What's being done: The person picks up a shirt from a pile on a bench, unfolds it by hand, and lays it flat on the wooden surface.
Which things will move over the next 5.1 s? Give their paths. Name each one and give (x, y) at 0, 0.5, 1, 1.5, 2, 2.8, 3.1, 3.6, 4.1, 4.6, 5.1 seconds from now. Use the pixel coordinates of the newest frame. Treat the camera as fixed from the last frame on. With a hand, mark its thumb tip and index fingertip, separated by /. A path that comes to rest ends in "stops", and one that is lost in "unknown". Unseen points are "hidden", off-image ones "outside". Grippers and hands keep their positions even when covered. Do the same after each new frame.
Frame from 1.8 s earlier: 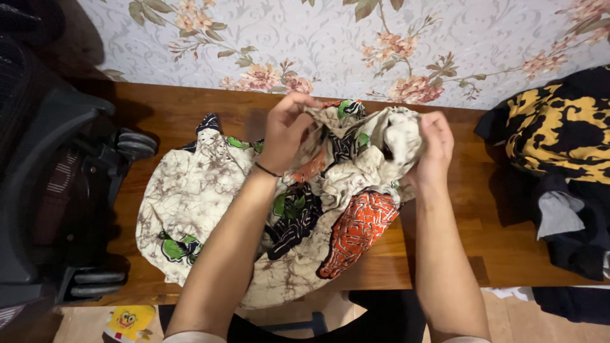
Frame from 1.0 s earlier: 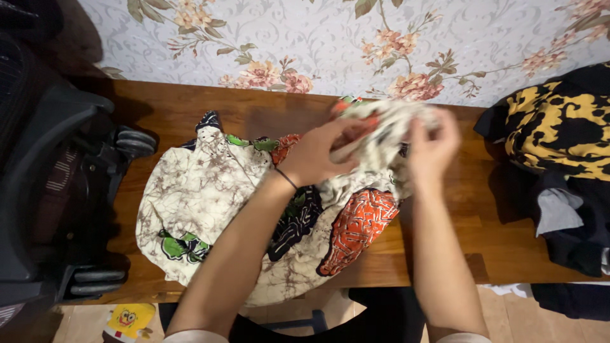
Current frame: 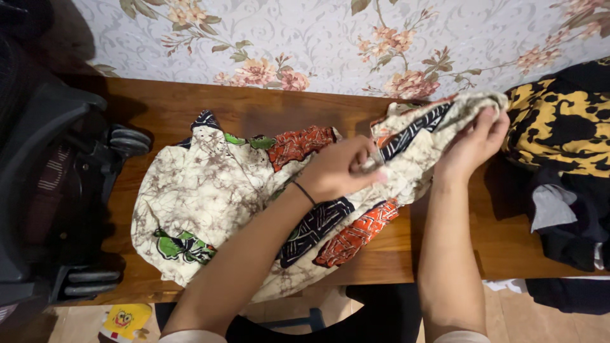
cream batik shirt with orange, black and green patches: (315, 214) (307, 208) (307, 208) (303, 209) (296, 210) (304, 219) (306, 217) (304, 216) (305, 218) (307, 229) (310, 228)
left hand: (378, 169)/(367, 155) (359, 155)/(356, 155) (349, 164)/(375, 141) (359, 190)/(345, 189) (339, 193)/(335, 188) (366, 185)/(363, 175) (377, 165)/(379, 151) (364, 139)/(373, 150) (377, 171)/(376, 171) (360, 152)/(363, 149) (383, 164)/(376, 133)
right hand: (493, 111)/(490, 104) (432, 110)/(455, 90) (428, 120)/(450, 104) (466, 105)/(458, 108) (483, 120)/(473, 125) (445, 121)/(443, 129) (412, 131)/(410, 136) (432, 120)/(430, 130) (448, 112)/(439, 121) (465, 108)/(453, 121) (445, 107)/(434, 119)

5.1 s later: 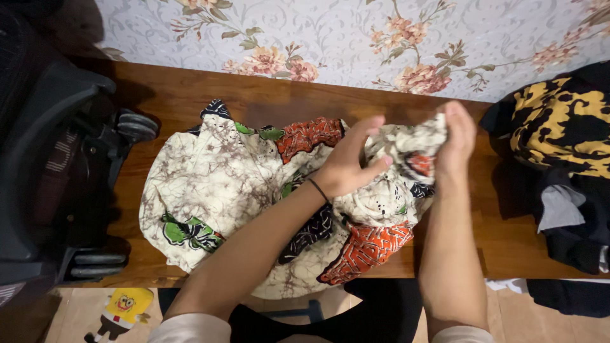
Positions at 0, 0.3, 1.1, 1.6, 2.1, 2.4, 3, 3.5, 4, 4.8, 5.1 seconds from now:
cream batik shirt with orange, black and green patches: (313, 224) (310, 214) (310, 213) (309, 214) (309, 207) (310, 209) (298, 206) (296, 200) (300, 190) (292, 187) (303, 193)
left hand: (389, 161)/(383, 129) (386, 155)/(379, 154) (372, 150)/(366, 108) (382, 163)/(387, 146) (351, 125)/(353, 115) (363, 138)/(357, 116) (302, 150)/(299, 129) (332, 136)/(320, 126) (340, 115)/(341, 78) (327, 61)/(324, 63) (297, 25)/(293, 30)
right hand: (454, 105)/(442, 117) (410, 145)/(399, 129) (428, 137)/(421, 129) (406, 161)/(405, 130) (409, 124)/(415, 117) (459, 106)/(467, 104) (391, 151)/(419, 124) (420, 118)/(424, 107) (431, 118)/(421, 104) (306, 203)/(306, 179) (341, 193)/(358, 201)

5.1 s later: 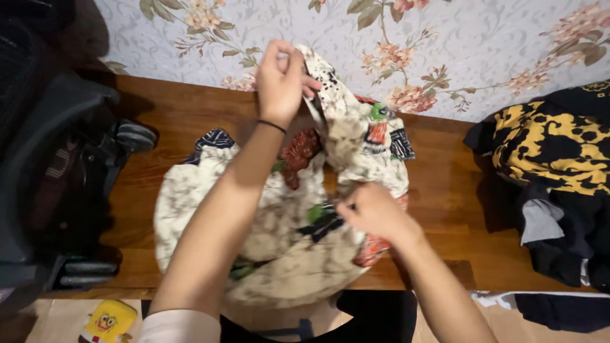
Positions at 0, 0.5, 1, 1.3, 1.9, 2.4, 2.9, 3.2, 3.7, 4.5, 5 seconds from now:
cream batik shirt with orange, black and green patches: (300, 205) (329, 207) (342, 214) (351, 223) (326, 225) (332, 224) (331, 221) (339, 201) (336, 199) (324, 202) (321, 202)
left hand: (299, 50)/(295, 53) (348, 104)/(337, 61) (328, 190)/(309, 192) (346, 234)/(324, 231) (331, 141)/(315, 131) (318, 141)/(312, 111) (303, 137)/(313, 112) (290, 121)/(287, 99) (263, 126)/(257, 104) (227, 110)/(222, 86) (224, 115)/(214, 83)
right hand: (337, 206)/(353, 214) (367, 153)/(386, 124) (375, 140)/(388, 133) (373, 129)/(387, 121) (364, 138)/(354, 132) (343, 161)/(337, 154) (340, 168)/(318, 169) (410, 142)/(395, 133) (381, 141)/(389, 142) (410, 131)/(412, 122) (359, 196)/(358, 197)

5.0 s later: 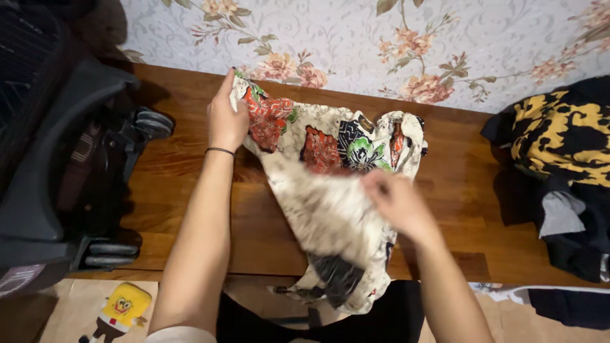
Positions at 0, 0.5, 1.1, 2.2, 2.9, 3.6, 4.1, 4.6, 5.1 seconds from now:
cream batik shirt with orange, black and green patches: (332, 191) (336, 199) (338, 209) (346, 184) (337, 187) (329, 204) (335, 204) (337, 201) (333, 199)
left hand: (239, 102)/(230, 71) (249, 115)/(226, 85) (307, 119)/(311, 117) (243, 45)/(230, 44) (241, 64)/(225, 60) (248, 127)/(236, 123) (321, 161)/(323, 147) (337, 167)/(327, 133) (320, 145)/(318, 122)
right hand: (370, 186)/(368, 187) (404, 155)/(425, 145) (391, 139)/(395, 117) (483, 110)/(512, 99) (483, 108)/(508, 103) (395, 121)/(400, 117) (396, 111)/(402, 114) (372, 155)/(387, 143) (348, 161)/(378, 134)

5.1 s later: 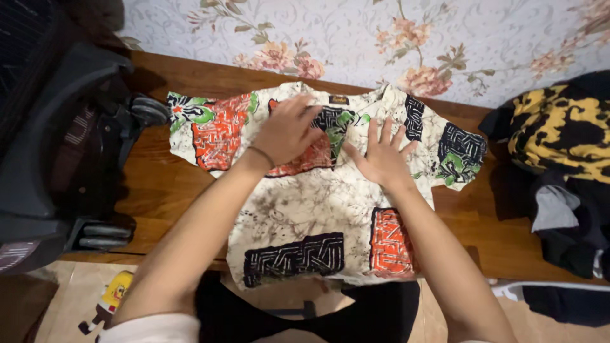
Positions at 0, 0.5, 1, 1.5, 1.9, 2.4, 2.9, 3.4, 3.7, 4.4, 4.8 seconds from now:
cream batik shirt with orange, black and green patches: (329, 186) (333, 184) (334, 178) (330, 178) (350, 188) (391, 188) (382, 189) (358, 219) (353, 207) (366, 194) (387, 205)
left hand: (316, 130)/(313, 107) (205, 111)/(203, 108) (187, 98)/(183, 94) (206, 37)/(213, 46) (380, 38)/(378, 49) (366, 167)/(380, 149) (333, 149)/(324, 161) (335, 145)/(332, 146) (304, 197)/(295, 176) (317, 171)/(308, 173) (269, 188)/(272, 177)
right hand: (345, 147)/(376, 120) (365, 131)/(390, 106) (369, 127)/(393, 103) (372, 122)/(381, 125) (344, 120)/(340, 96) (440, 70)/(423, 68) (460, 100)/(450, 74) (343, 162)/(348, 149) (376, 134)/(375, 127) (473, 123)/(469, 116) outside

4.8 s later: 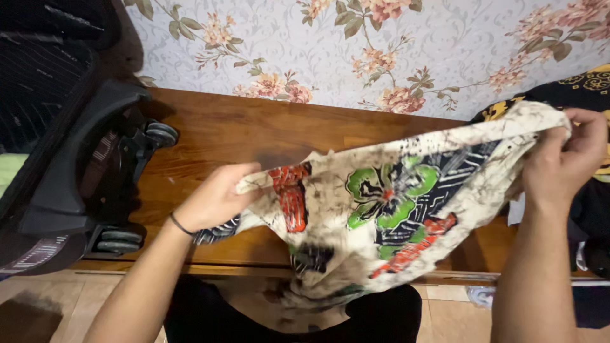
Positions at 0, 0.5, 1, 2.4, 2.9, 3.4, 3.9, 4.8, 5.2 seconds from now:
cream batik shirt with orange, black and green patches: (367, 205) (339, 188) (330, 193) (322, 199) (324, 202) (320, 193) (316, 188) (316, 185) (317, 183)
left hand: (265, 191)/(268, 183) (209, 111)/(202, 104) (219, 95)/(213, 85) (212, 150)/(201, 124) (281, 164)/(266, 135) (261, 146)/(244, 121) (259, 129)/(247, 105) (231, 120)/(207, 104) (215, 117)/(187, 97)
right hand: (553, 125)/(552, 119) (448, 138)/(463, 134) (410, 135)/(416, 127) (369, 151)/(385, 137) (372, 155)/(386, 137) (374, 153)/(398, 134) (380, 140)/(397, 123) (383, 134)/(405, 117) (383, 132)/(408, 118)

